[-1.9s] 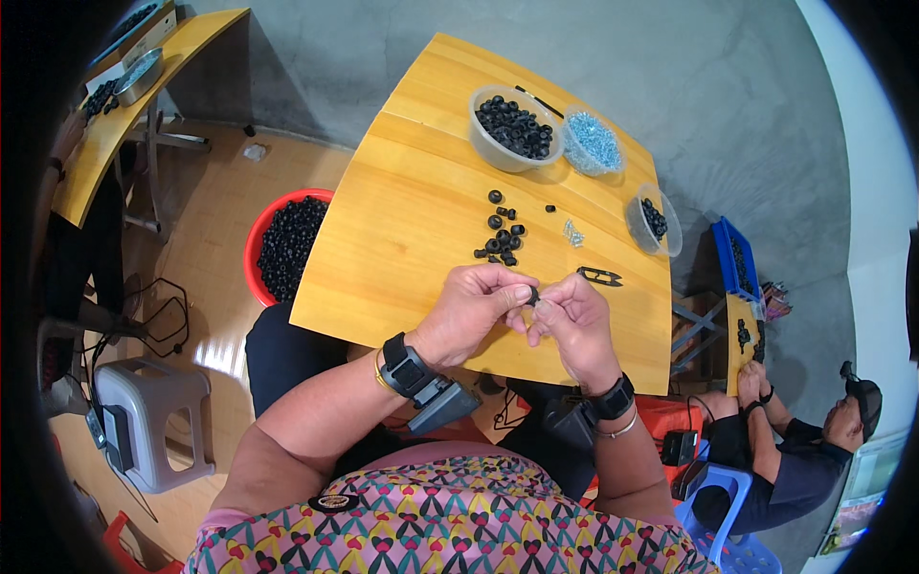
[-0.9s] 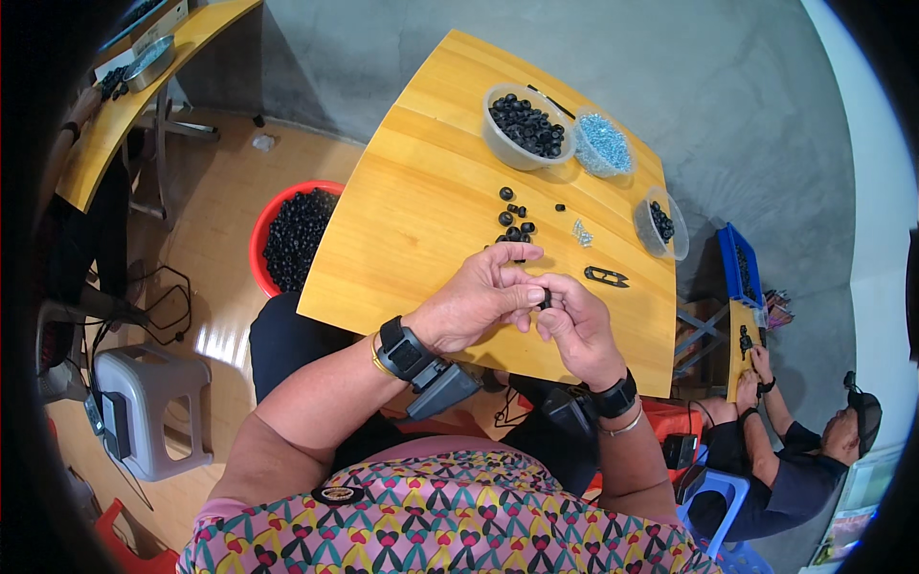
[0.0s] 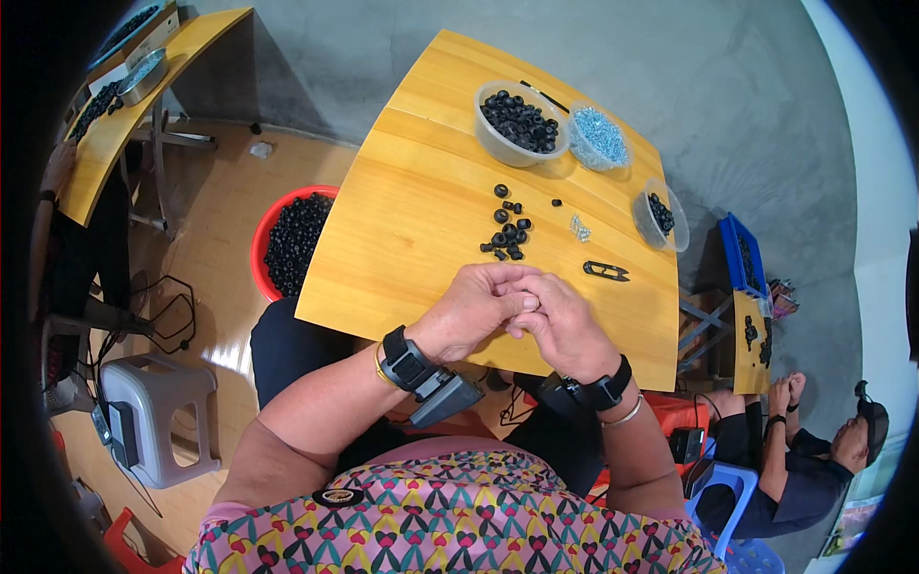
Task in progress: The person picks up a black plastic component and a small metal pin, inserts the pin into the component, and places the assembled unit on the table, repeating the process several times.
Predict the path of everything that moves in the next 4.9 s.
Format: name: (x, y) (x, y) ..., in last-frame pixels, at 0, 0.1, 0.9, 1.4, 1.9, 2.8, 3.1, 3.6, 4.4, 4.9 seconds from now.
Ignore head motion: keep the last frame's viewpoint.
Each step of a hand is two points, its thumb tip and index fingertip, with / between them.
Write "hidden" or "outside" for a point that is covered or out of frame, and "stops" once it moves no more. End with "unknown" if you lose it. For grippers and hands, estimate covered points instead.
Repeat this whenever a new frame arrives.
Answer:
black round plastic component: hidden hidden (551, 330) (552, 356) (557, 337) (560, 318) (556, 314) (516, 318) (512, 324) (532, 321)
left hand: (533, 300)/(546, 285) (533, 298)/(546, 285) (578, 405)/(581, 300) (582, 416)/(581, 322) (588, 388)/(587, 305) (545, 314)/(554, 317) (544, 316)/(552, 316) (509, 322)/(510, 318) (508, 329)/(507, 319) (525, 329)/(530, 327)
right hand: (523, 316)/(517, 285) (523, 315)/(518, 282) (530, 362)/(540, 319) (531, 382)/(537, 343) (534, 363)/(542, 325) (551, 338)/(558, 305) (555, 332)/(563, 326) (524, 328)/(527, 327) (520, 336)/(528, 332) (541, 326)/(548, 325)

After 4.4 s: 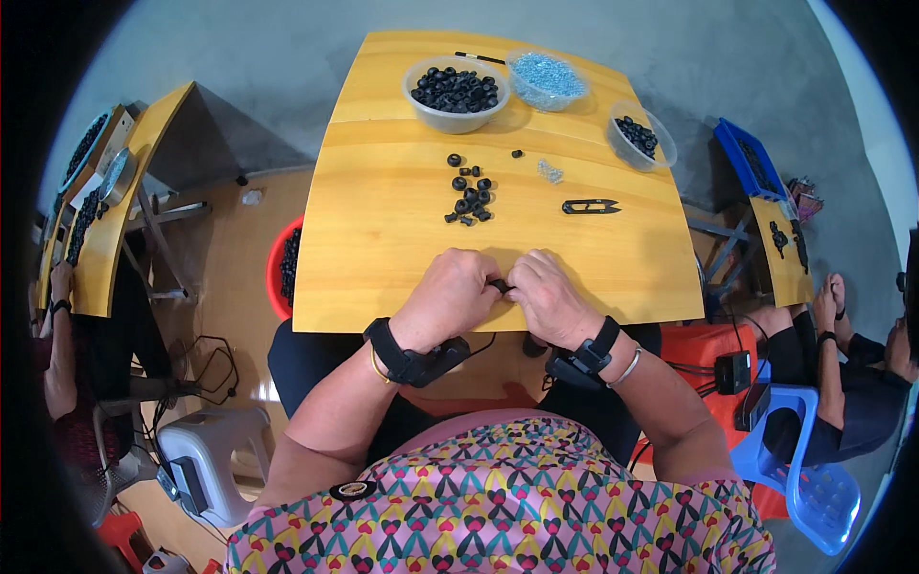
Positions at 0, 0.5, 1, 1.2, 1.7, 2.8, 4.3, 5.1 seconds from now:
black round plastic component: (500, 286) (514, 277) (518, 274) (517, 271) (509, 277) hidden hidden (525, 285)
left hand: (495, 291)/(494, 282) (507, 287)/(514, 284) (510, 274)/(520, 274) (511, 274)/(520, 273) (506, 281)/(512, 283) (496, 294)/(502, 291) (491, 305)/(502, 291) (506, 289)/(524, 283)
right hand: (512, 296)/(517, 290) (525, 280)/(533, 277) (530, 277)/(538, 282) (529, 273)/(534, 283) (510, 288)/(524, 288) (515, 286)/(517, 289) (515, 292)/(517, 298) (571, 284)/(563, 293)

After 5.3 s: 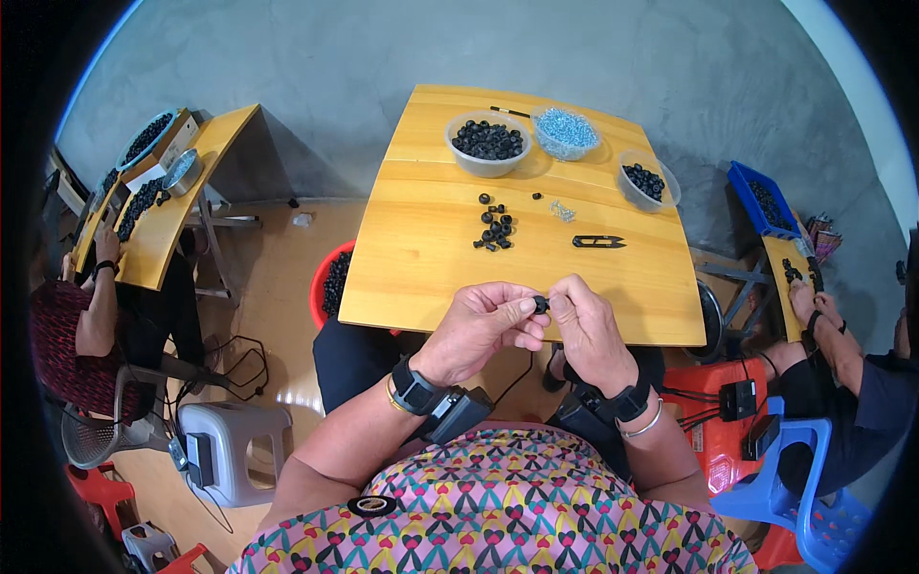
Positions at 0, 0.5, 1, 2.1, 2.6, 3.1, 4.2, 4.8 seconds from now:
black round plastic component: (538, 304) (535, 300) (587, 265) hidden hidden hidden hidden hidden
black round plastic component: (505, 220) (505, 220) (505, 220) (505, 220) (505, 220) (504, 220) (509, 268) (505, 264)
left hand: (523, 302)/(538, 300) (518, 296)/(534, 303) (524, 287)/(536, 296) (536, 298)/(546, 301) (538, 301)/(550, 300) (538, 300)/(549, 299) (507, 277)/(517, 276) (506, 275)/(518, 270)
right hand: (555, 296)/(556, 307) (550, 302)/(551, 300) (586, 265)/(587, 254) (536, 204)/(541, 198) (540, 220)/(532, 216) (521, 232)/(507, 222) (535, 250)/(529, 232) (562, 209)/(561, 202)

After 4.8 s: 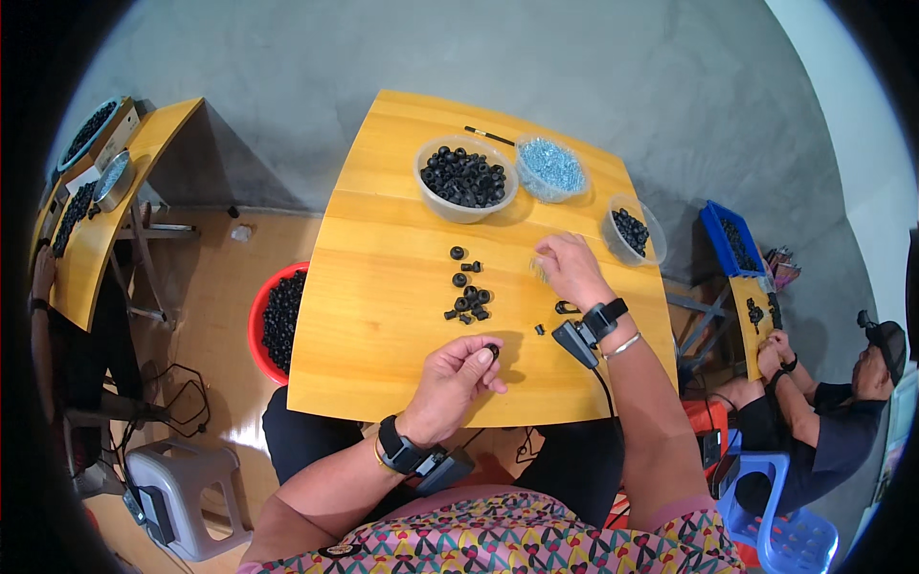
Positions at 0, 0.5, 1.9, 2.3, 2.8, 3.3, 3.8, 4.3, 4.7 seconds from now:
black round plastic component: (491, 350) (494, 354) (503, 370) (506, 376) (494, 359) stops
small black plastic plug: (540, 330) (540, 330) (540, 330) (540, 330) (526, 330) (543, 338) (526, 345) (516, 351) (513, 354)
small metal pin: hidden hidden (516, 361) (508, 359) (498, 356) (499, 355) (501, 355) hidden hidden
left hand: (487, 355)/(501, 347) (489, 360)/(502, 352) (497, 374)/(508, 361) (499, 375)/(512, 365) (487, 361)/(503, 351) stops
right hand: (543, 261)/(542, 252) (526, 253)/(528, 244) (523, 360)/(526, 356) (520, 373)/(513, 364) (533, 335)/(536, 321) (544, 341)/(540, 334) (537, 350)/(529, 339) (521, 360)/(521, 348) (520, 361)/(522, 353)

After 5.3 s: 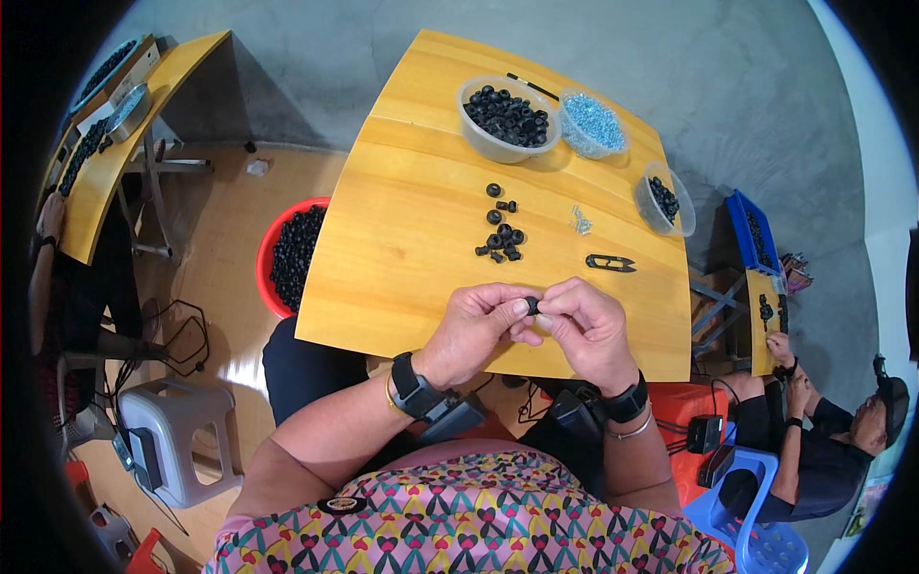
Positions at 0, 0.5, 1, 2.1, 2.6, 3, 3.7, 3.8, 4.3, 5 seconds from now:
black round plastic component: (531, 306) (535, 308) (536, 312) (580, 357) (610, 401) (604, 419) (590, 417) (595, 418) (612, 432) (621, 429)
left hand: (522, 307)/(540, 298) (524, 304)/(542, 297) (526, 306)/(541, 306) (567, 344)/(583, 360) (605, 395)/(609, 411) (600, 414)/(601, 427) (597, 429)/(591, 432) (597, 428)/(591, 436) (598, 417)/(597, 435) (611, 448)/(604, 439)
right hand: (542, 321)/(545, 313) (544, 328)/(550, 321) (541, 329)/(550, 325) (569, 379)/(577, 345) (592, 420)/(604, 383) (584, 437)/(596, 401) (573, 443)/(591, 411) (577, 441)/(595, 412) (598, 467)/(605, 413) (597, 453)/(620, 413)

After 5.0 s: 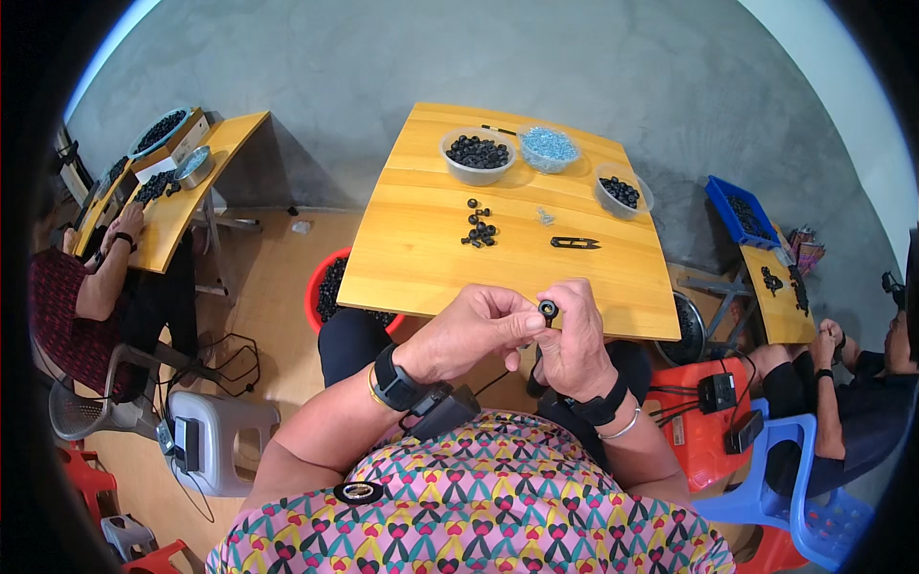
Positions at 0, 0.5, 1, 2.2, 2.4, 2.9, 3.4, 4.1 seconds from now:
black round plastic component: (547, 309) (531, 318) (548, 309) (524, 297) (517, 295) (508, 287) (498, 296) (501, 303)
left hand: (537, 317)/(541, 325) (531, 317)/(537, 332) (546, 336)/(540, 275) (510, 282)/(521, 294) (506, 283)/(515, 292) (504, 287)/(509, 289) (495, 301)/(497, 299) (495, 310)/(499, 303)
right hand: (532, 329)/(544, 297) (516, 336)/(525, 309) (524, 333)/(536, 302) (512, 313)/(517, 283) (506, 311)/(512, 281) (504, 300)/(512, 286) (505, 305)/(509, 306) (511, 312)/(513, 315)

